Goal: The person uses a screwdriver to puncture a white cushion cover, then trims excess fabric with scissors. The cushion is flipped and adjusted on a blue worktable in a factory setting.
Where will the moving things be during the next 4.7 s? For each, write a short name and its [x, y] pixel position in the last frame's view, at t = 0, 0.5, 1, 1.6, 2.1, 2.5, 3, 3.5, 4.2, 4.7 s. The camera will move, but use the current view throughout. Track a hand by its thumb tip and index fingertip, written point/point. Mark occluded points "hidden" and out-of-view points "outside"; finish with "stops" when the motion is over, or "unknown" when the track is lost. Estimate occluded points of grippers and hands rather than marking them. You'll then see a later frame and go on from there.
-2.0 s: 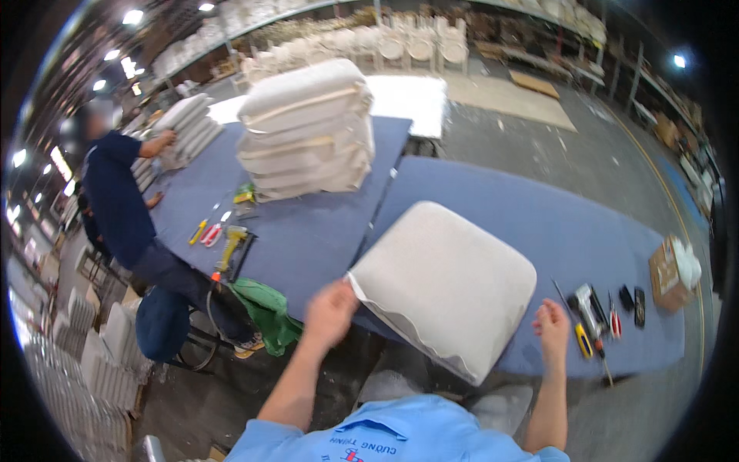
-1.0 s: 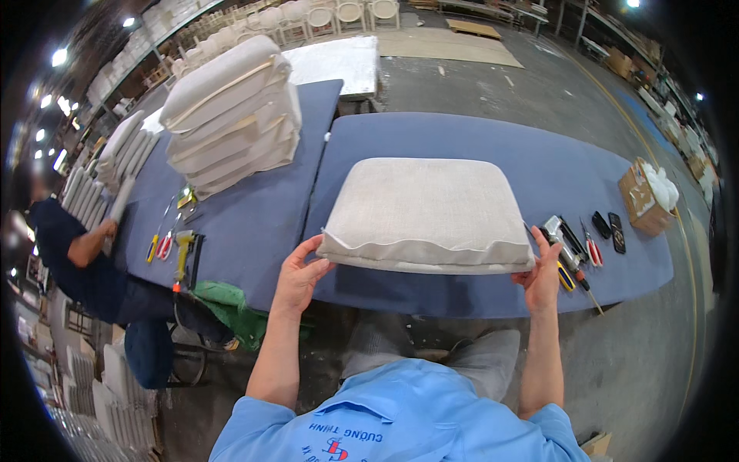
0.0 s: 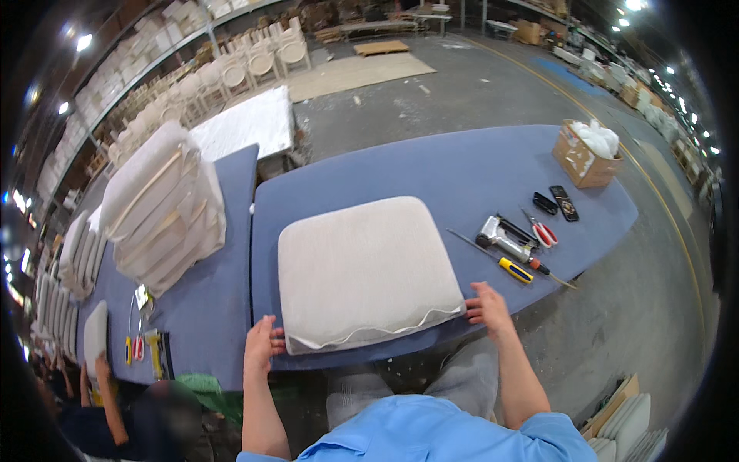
off-white seat cushion with wavy fabric edge: [365, 273] [371, 279] [444, 182] [434, 188] [430, 194] [432, 198] [430, 198] [432, 197] [437, 191] [442, 177]
black patterned smartphone: [563, 203] [563, 203] [563, 203] [559, 202] [552, 188] [551, 157] stops
small black case: [545, 203] [545, 203] [545, 203] [545, 203] [545, 203] [545, 203] [541, 174] [542, 165] stops
red and white handled scissors: [540, 230] [540, 230] [540, 230] [540, 230] [540, 230] [540, 230] [540, 230] [535, 225] [536, 233] [508, 252]
silver pneumatic staple gun: [506, 240] [506, 240] [506, 240] [506, 240] [506, 240] [506, 240] [506, 240] [506, 240] [506, 240] [476, 251]
yellow-handled screwdriver: [502, 262] [502, 262] [502, 262] [502, 262] [502, 262] [502, 262] [502, 262] [502, 262] [502, 262] [478, 285]
left hand: [264, 315]/[275, 318] [293, 324]/[302, 322] [370, 201]/[374, 207] [376, 187]/[380, 200] [369, 194]/[375, 205] [370, 196]/[376, 205] [371, 193]/[375, 202] [371, 193]/[377, 202] [376, 190]/[381, 199] [389, 180]/[392, 188]
right hand: [479, 282]/[468, 287] [455, 284]/[457, 284] [519, 192]/[516, 193] [557, 216]/[568, 207] [548, 202]/[558, 187] [541, 169]/[548, 161] [536, 182]/[545, 170] [532, 239]/[538, 226] [542, 248]/[538, 232] [510, 271]/[508, 255]

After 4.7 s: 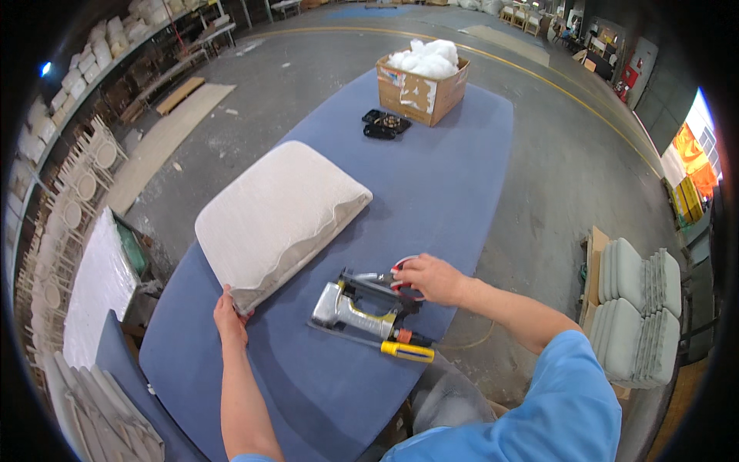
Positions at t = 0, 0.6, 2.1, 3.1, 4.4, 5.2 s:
off-white seat cushion with wavy fabric edge: [277, 222] [282, 221] [449, 187] [430, 183] stops
off-white seat cushion with loose fabric flap: [71, 421] [71, 421] [71, 421] [71, 421] [83, 417] [263, 425]
yellow-handled screwdriver: [385, 346] [384, 368] stops
left hand: [224, 284]/[235, 284] [238, 268]/[238, 273] [281, 357]/[278, 353] [298, 365]/[283, 356] outside outside
right hand: [411, 292]/[397, 278] [351, 182]/[362, 180] [498, 197]/[503, 194] [501, 193]/[504, 187] [82, 405]/[94, 401] [341, 406]/[356, 409]

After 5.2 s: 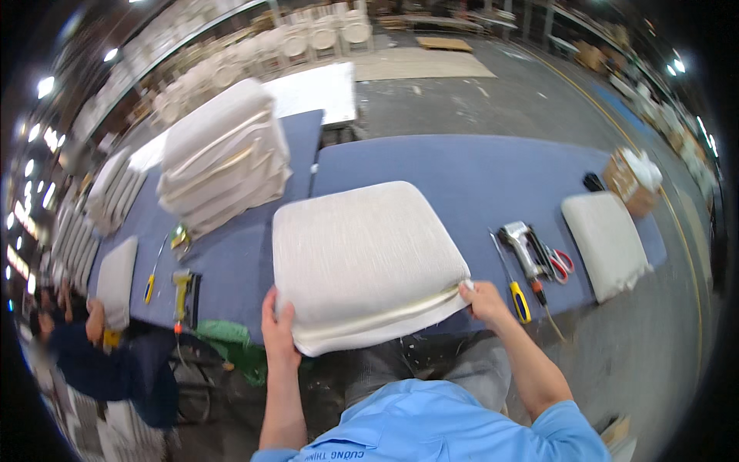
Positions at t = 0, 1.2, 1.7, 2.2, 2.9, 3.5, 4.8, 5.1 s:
off-white seat cushion with loose fabric flap: [364, 263] [374, 280] [369, 293] [388, 286] [379, 250] [373, 254] [384, 289] [367, 312]
red and white handled scissors: [555, 261] [555, 261] [555, 261] [555, 261] [555, 261] [555, 261] [572, 277] [529, 314]
silver pneumatic staple gun: [525, 252] [513, 229] [507, 231] stops
left hand: [291, 304]/[279, 289] [320, 307]/[305, 297] [325, 301]/[304, 297] [344, 283]/[326, 280] [331, 289]/[311, 264] [334, 286]/[313, 262] [342, 349]/[323, 343] [338, 346]/[332, 348]
right hand: [458, 285]/[459, 300] [522, 244]/[527, 230] [475, 248]/[469, 260] [494, 240]/[490, 241] [495, 267]/[496, 265] [501, 266]/[502, 262] [565, 268]/[568, 251] [520, 312]/[517, 293]

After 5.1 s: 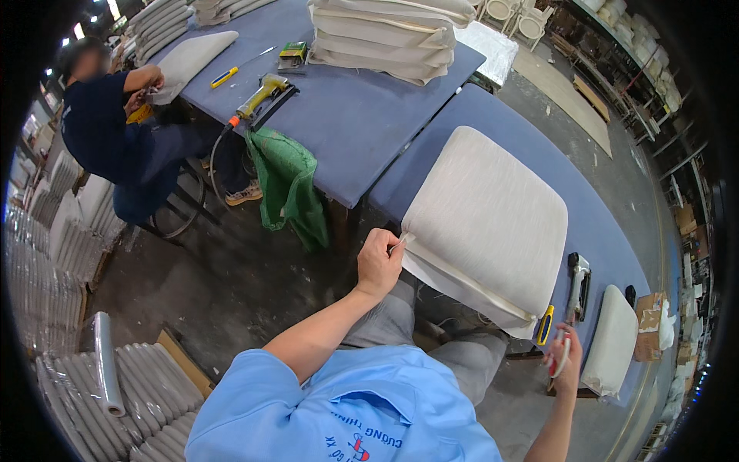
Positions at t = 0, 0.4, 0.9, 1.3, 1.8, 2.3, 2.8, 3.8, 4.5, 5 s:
off-white seat cushion with loose fabric flap: [488, 226] [483, 220] [477, 215] stops
red and white handled scissors: [562, 346] [461, 283] [464, 266] [466, 262] [465, 258] [462, 257] [466, 258] [462, 260] [458, 259] [455, 266]
left hand: [402, 243]/[396, 241] [409, 244]/[404, 238] [412, 251]/[409, 247] [412, 253]/[409, 249] [413, 253]/[411, 250] [413, 253]/[412, 249] [408, 252]/[408, 248] [410, 245]/[410, 243] stops
right hand: [553, 341]/[557, 325] [454, 286]/[448, 284] [453, 268]/[453, 276] [451, 265]/[455, 269] [452, 269]/[462, 264] [448, 267]/[460, 261] [452, 270]/[464, 266] [447, 265]/[457, 270] [442, 264]/[455, 271] [447, 257]/[447, 277]

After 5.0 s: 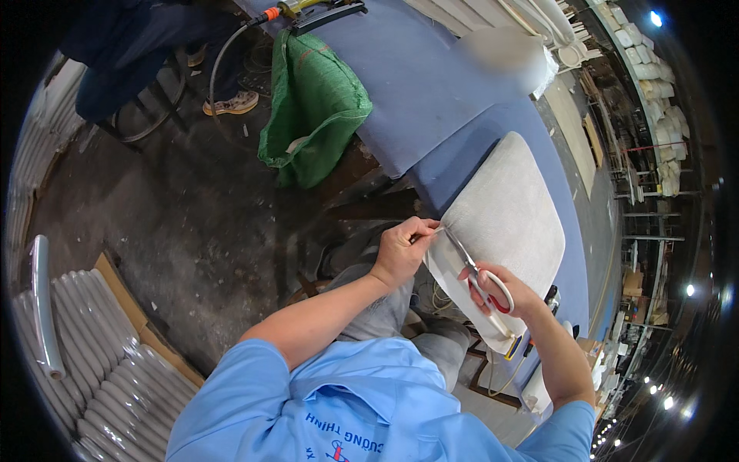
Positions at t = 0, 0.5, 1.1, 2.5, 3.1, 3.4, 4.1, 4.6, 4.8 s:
red and white handled scissors: [477, 276] [483, 291] [481, 270] [474, 302] [479, 312] [479, 295] [477, 277] stops
left hand: [436, 235]/[434, 236] [436, 233]/[434, 229] [437, 239]/[436, 234] [423, 222]/[421, 222] [432, 246]/[434, 248] [434, 226]/[431, 232] stops
right hand: [480, 268]/[462, 282] [506, 276]/[461, 299] [475, 270]/[467, 280] [469, 309]/[457, 302] [473, 319]/[462, 303] [476, 302]/[460, 292] [472, 281]/[460, 281] [468, 282]/[461, 274] [467, 288]/[463, 278]

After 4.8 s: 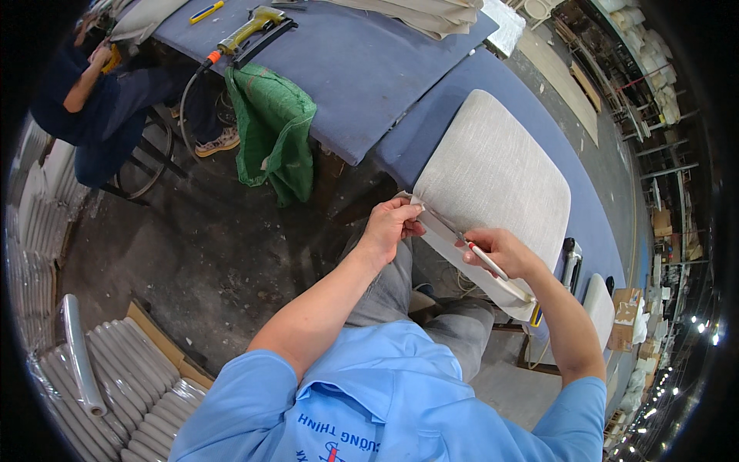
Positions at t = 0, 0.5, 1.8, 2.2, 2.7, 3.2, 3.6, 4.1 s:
left hand: [418, 205]/[420, 208] [418, 205]/[420, 207] [419, 203]/[424, 207] [418, 205]/[424, 208] [417, 207]/[422, 210] [417, 211]/[421, 217] [417, 212]/[420, 220] [407, 235]/[415, 230]
right hand: [460, 256]/[460, 250] [458, 250]/[462, 247] [457, 248]/[464, 243] [451, 246]/[459, 241] [451, 242]/[463, 237] [453, 243]/[464, 236] [451, 241]/[462, 238] [457, 253]/[463, 246]

